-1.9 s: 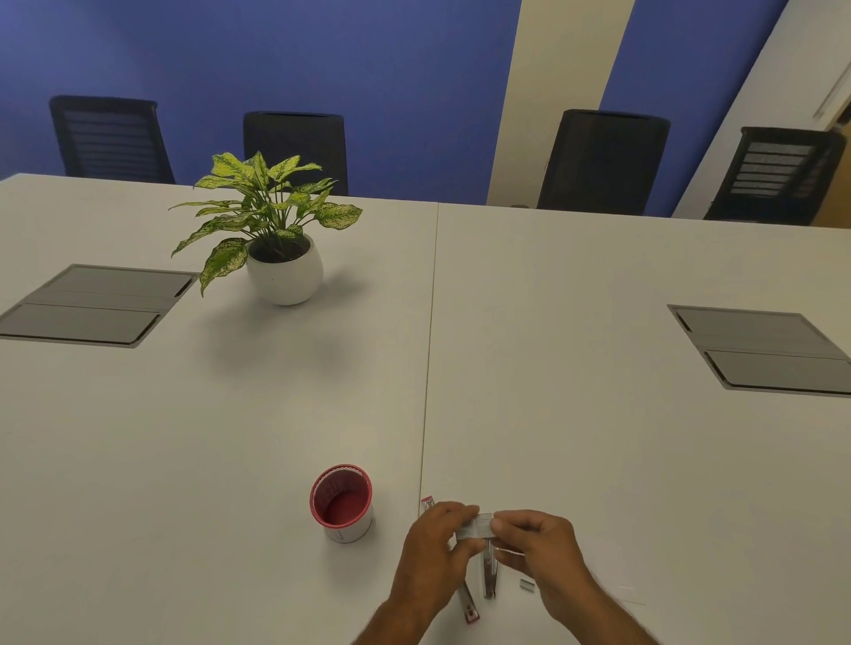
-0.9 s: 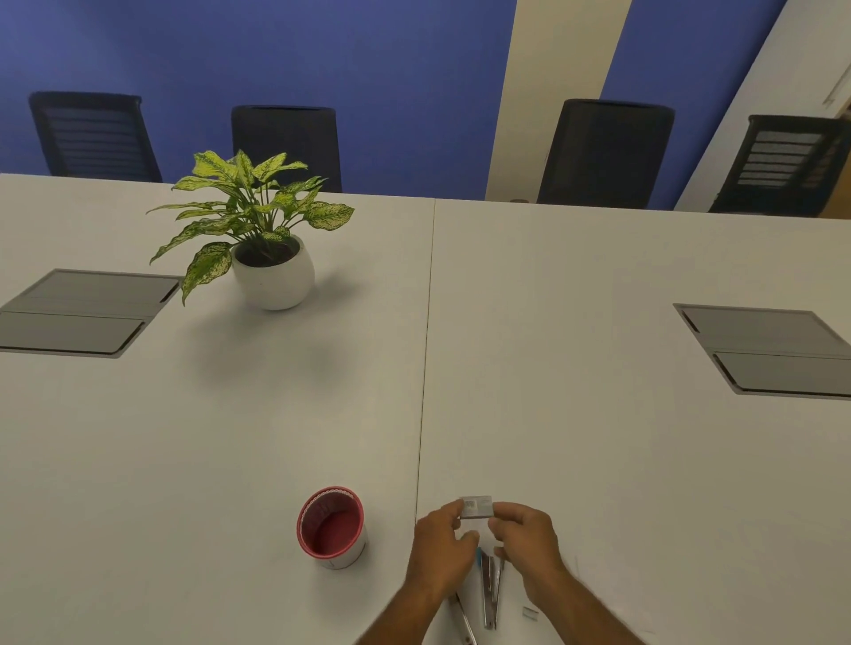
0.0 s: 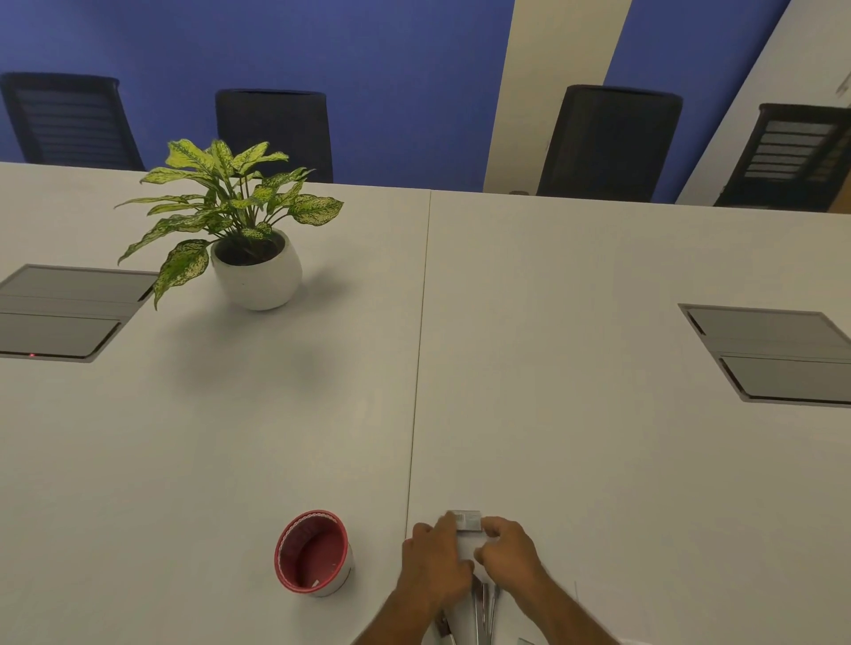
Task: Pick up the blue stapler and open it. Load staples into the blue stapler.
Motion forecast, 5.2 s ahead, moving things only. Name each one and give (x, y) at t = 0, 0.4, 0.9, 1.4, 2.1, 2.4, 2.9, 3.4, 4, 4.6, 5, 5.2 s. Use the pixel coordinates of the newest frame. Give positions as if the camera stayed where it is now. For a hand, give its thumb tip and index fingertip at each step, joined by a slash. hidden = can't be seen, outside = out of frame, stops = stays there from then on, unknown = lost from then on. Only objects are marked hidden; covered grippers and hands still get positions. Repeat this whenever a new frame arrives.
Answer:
pink and metal stapler: (441, 622) (435, 605) (435, 604) (451, 608) (488, 626) (488, 634) outside (484, 639) (474, 629) (462, 617) stops
strip of staples: outside outside outside outside outside outside outside outside outside outside (519, 624) (516, 613)
left hand: (472, 557)/(457, 515) (416, 548)/(412, 525) (411, 583)/(412, 578) (421, 569)/(434, 557) (455, 573)/(472, 558) (460, 583)/(473, 565) (461, 586)/(472, 569) (443, 583)/(459, 568) (431, 575)/(444, 556) (421, 574)/(433, 559) stops
right hand: (483, 561)/(474, 527) (435, 591)/(452, 586) (432, 629)/(451, 635) (453, 635)/outside (450, 556)/(472, 595) (453, 570)/(464, 604) (459, 605)/(472, 623) (481, 617)/(471, 589) (490, 632)/(470, 619) outside/(523, 631) (522, 643)/outside outside

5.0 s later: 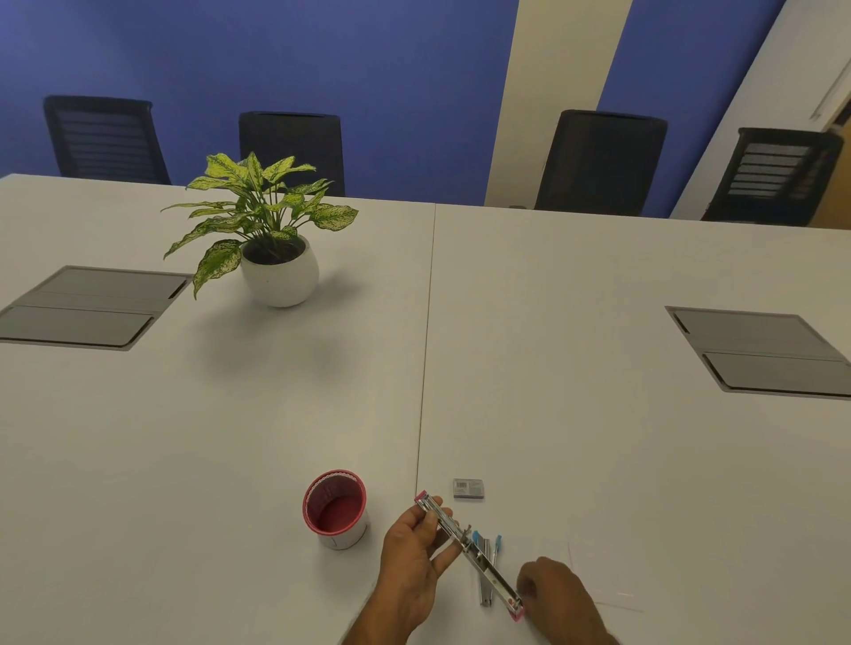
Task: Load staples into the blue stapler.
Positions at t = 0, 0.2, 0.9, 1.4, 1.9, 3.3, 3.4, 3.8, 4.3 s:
pink and metal stapler: (471, 552) (470, 550) (484, 556) (472, 538) (478, 538) (485, 540) (484, 542) (486, 547) (484, 552)
strip of staples: (516, 566) (513, 553) (502, 514) (469, 523) (469, 528) hidden hidden hidden hidden
left hand: (433, 518)/(444, 506) (433, 516)/(445, 505) (445, 524)/(457, 511) (455, 529)/(467, 512) (462, 531)/(470, 513) (473, 532)/(453, 504) (480, 542)/(452, 508) (467, 539)/(457, 516) (455, 537)/(459, 532)
right hand: (520, 586)/(511, 588) (521, 590)/(516, 594) (501, 517)/(510, 522) (473, 525)/(474, 501) (481, 531)/(487, 504) (486, 540)/(482, 537) (486, 541)/(482, 537) (485, 546)/(481, 542) (483, 553)/(481, 548)

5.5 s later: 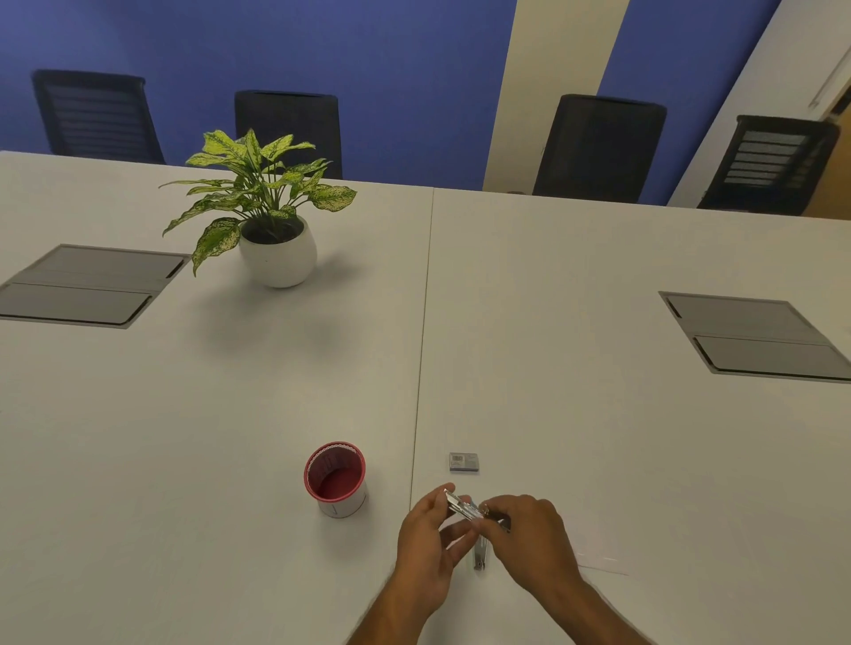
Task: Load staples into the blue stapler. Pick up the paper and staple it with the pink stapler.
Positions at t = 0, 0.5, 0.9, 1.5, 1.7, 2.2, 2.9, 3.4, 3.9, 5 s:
pink and metal stapler: (477, 515) (479, 516) (489, 519) (482, 515) (481, 502) (458, 500) (455, 509) stops
left hand: (443, 499)/(456, 490) (451, 497)/(464, 485) (448, 494)/(461, 483) (448, 485)/(457, 477) (454, 476)/(469, 476) (413, 458)/(475, 475) (414, 460)/(470, 494) (417, 460)/(468, 497) (426, 449)/(486, 479) (457, 472)/(469, 485)
right hand: (473, 515)/(474, 515) (468, 525)/(484, 528) (475, 537)/(487, 525) (482, 514)/(488, 480) (470, 507)/(477, 488) (461, 522)/(463, 511) (456, 516)/(444, 518) (457, 516)/(448, 519) (464, 507)/(451, 507) (564, 549)/(576, 529)

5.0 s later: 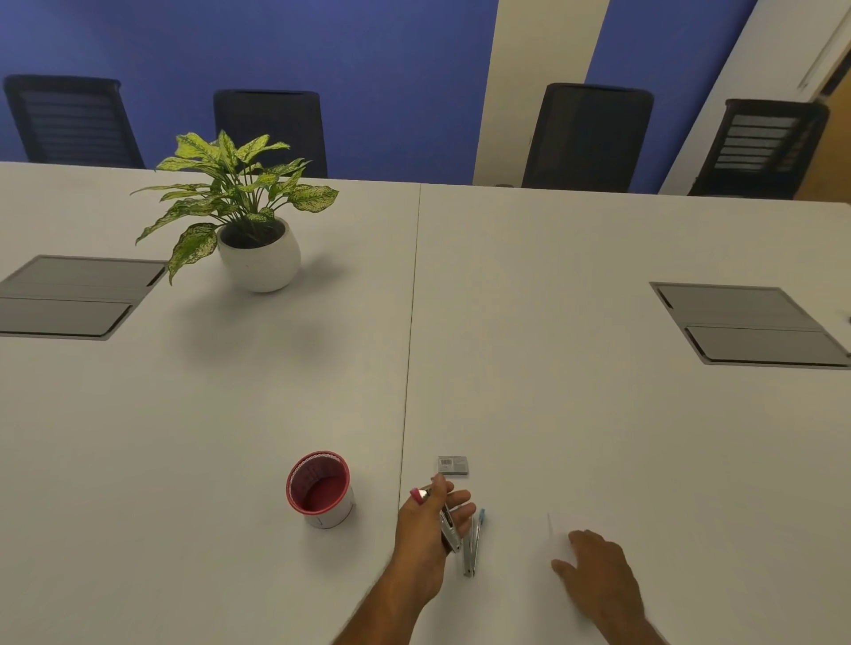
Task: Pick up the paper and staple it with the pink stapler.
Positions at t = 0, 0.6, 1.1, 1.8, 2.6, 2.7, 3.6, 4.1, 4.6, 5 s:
small white paper: (576, 536) (575, 537) (572, 525) (484, 517) (487, 516) (485, 520) (484, 495) (483, 510) (485, 514) (486, 517)
left hand: (442, 479)/(455, 491) (445, 484)/(458, 499) (465, 501)/(462, 506) (471, 507)/(465, 500) (474, 520)/(470, 491) (473, 521)/(470, 492) (485, 499)/(475, 501) (487, 521)/(477, 506) (486, 509)/(475, 501) (483, 506)/(476, 505)
right hand: (555, 552)/(568, 530) (573, 546)/(569, 562) (578, 543)/(579, 549) (508, 509)/(510, 500) (496, 525)/(498, 490) (495, 524)/(497, 493) (492, 506)/(495, 496) (491, 510)/(489, 512) stops

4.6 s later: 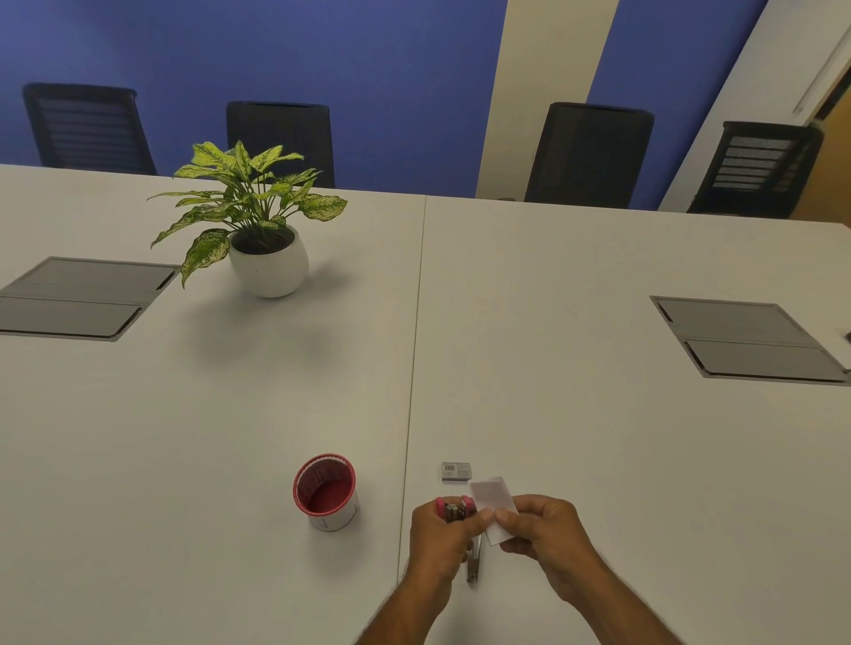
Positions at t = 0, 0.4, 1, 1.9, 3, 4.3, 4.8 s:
pink and metal stapler: (455, 513) (454, 513) (458, 510) (463, 517) (440, 522) (487, 520) (511, 521)
small white paper: (496, 509) (497, 512) (500, 515) (503, 527) (466, 490) (445, 484) (462, 497)
left hand: (491, 513)/(480, 505) (488, 510)/(482, 509) (490, 518)/(485, 512) (495, 526)/(488, 521) (459, 498)/(455, 499) (436, 491)/(433, 478) (455, 514)/(456, 483)
right hand: (494, 517)/(492, 514) (494, 520)/(492, 518) (501, 510)/(496, 520) (504, 498)/(495, 504) (468, 555)/(474, 539) (493, 548)/(486, 530) (514, 502)/(487, 524)

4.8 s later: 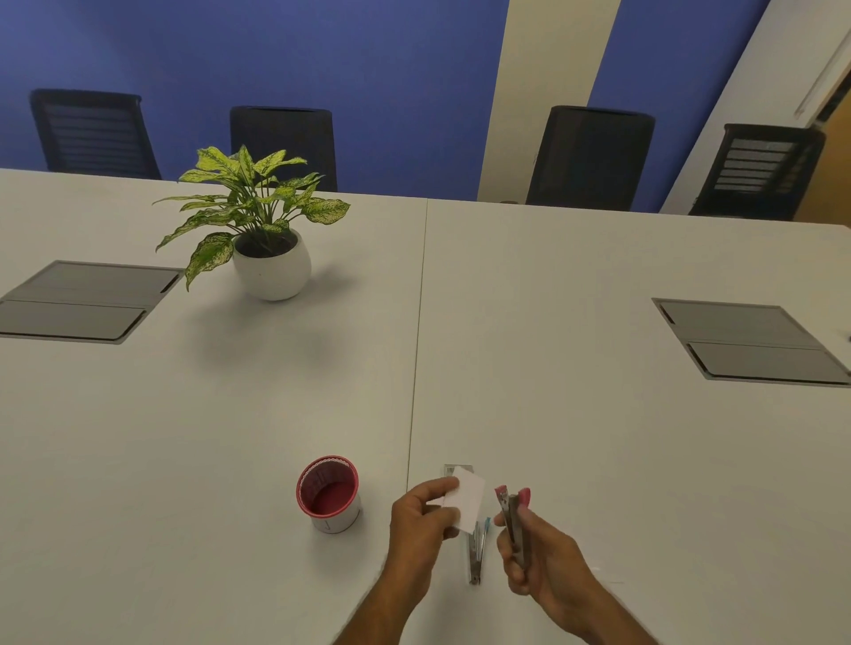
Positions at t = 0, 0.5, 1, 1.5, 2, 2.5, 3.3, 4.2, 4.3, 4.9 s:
pink and metal stapler: (513, 523) (515, 537) (511, 539) (512, 540) (510, 539) (514, 539) (517, 532) (539, 509) (538, 505) (528, 498)
small white paper: (464, 499) (476, 490) (491, 504) (498, 503) (498, 508) (502, 505) (508, 504) (496, 484) (496, 480) (496, 457)
left hand: (457, 516)/(458, 485) (463, 502)/(463, 479) (473, 512)/(479, 489) (477, 512)/(488, 492) (481, 517)/(488, 493) (507, 508)/(498, 501) (487, 500)/(489, 500) (472, 487)/(477, 485) (472, 483)/(469, 478) (480, 454)/(483, 452)
right hand: (516, 504)/(489, 526) (512, 510)/(494, 529) (493, 514)/(485, 528) (492, 511)/(481, 527) (490, 510)/(480, 521) (497, 508)/(487, 518) (498, 502)/(491, 516) (495, 503)/(513, 510) (496, 499)/(517, 510) (522, 479)/(515, 457)

